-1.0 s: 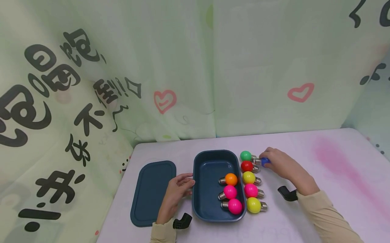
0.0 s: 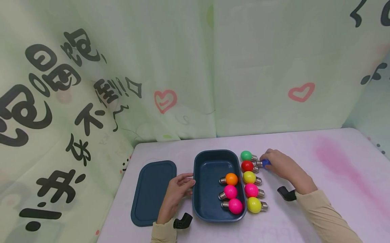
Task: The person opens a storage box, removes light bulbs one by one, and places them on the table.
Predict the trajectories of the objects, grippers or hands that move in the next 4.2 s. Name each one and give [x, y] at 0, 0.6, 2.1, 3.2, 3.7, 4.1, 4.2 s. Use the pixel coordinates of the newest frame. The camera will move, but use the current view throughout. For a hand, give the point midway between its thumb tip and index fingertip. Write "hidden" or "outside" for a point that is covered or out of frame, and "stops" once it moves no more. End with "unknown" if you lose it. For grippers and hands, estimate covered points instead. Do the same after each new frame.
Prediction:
right hand: [266, 164] [264, 163] [242, 166] [230, 175] stops

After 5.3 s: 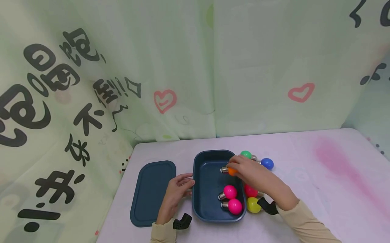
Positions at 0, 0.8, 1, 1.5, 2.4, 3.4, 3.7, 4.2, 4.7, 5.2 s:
orange light bulb: [231, 171] [244, 168] [247, 168] [256, 168] [266, 171] [269, 176] stops
right hand: [236, 172] [248, 169] [250, 169] [258, 169] [268, 172] [271, 177] [271, 176] [270, 175] [266, 175] [256, 178]

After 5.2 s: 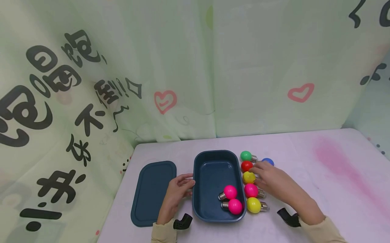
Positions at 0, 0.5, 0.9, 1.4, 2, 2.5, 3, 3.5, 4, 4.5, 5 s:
pink light bulb: [229, 192] [229, 192] [229, 192] [228, 193] [226, 193] [225, 192] [227, 189] [232, 186] [240, 183] [251, 182] [261, 182]
right hand: [256, 178] [246, 181] [240, 185] [233, 190] [229, 192] [228, 191] [231, 188] [236, 186] [245, 185] [255, 184] [264, 185]

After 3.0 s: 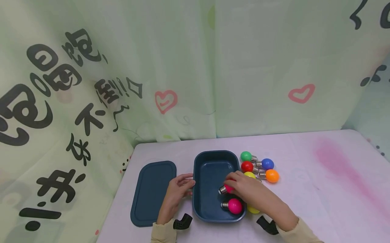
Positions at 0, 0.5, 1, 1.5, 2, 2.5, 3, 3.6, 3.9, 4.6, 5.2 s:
pink light bulb: [227, 189] [233, 186] [241, 183] [251, 183] [262, 183] [270, 185] [272, 188] stops
right hand: [231, 189] [236, 186] [245, 185] [256, 184] [264, 185] [271, 188] [273, 189] [274, 190] [272, 188] [260, 186] [244, 192]

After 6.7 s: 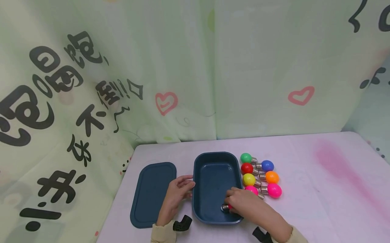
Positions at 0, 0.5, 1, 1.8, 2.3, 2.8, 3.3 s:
pink light bulb: [231, 209] [230, 203] [234, 200] [255, 194] [271, 197] [278, 202] [277, 206]
right hand: [232, 208] [231, 206] [235, 202] [256, 196] [269, 200] [277, 205] [276, 209]

